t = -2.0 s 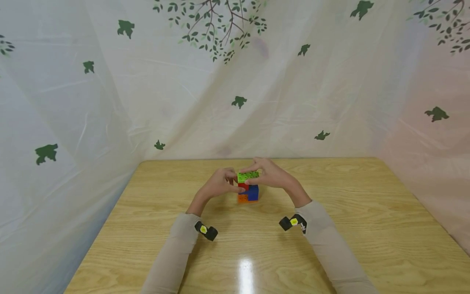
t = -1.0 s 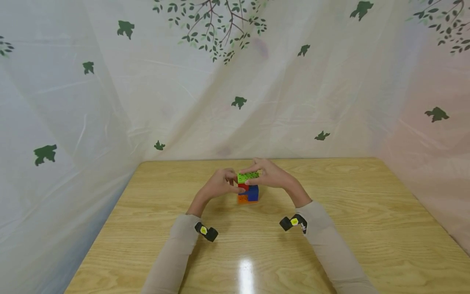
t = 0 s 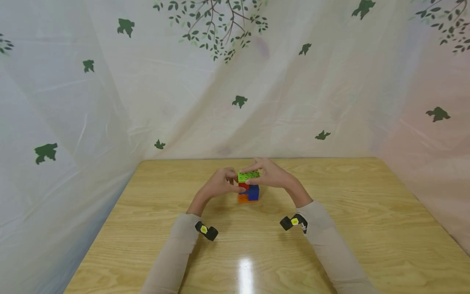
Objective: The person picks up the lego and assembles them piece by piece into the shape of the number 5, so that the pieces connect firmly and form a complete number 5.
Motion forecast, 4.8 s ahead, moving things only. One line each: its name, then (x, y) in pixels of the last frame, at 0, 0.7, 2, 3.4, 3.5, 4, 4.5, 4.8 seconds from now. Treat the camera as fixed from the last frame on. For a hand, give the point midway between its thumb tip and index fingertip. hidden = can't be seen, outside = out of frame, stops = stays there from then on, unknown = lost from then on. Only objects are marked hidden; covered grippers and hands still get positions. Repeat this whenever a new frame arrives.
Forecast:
right hand: (244, 178) (244, 178) (254, 178) (259, 193) stops

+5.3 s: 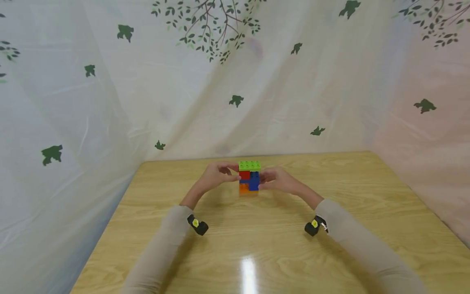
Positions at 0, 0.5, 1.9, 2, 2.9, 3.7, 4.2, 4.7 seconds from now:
left hand: (241, 173) (239, 164) (240, 167) (240, 168) (240, 175) (241, 175) stops

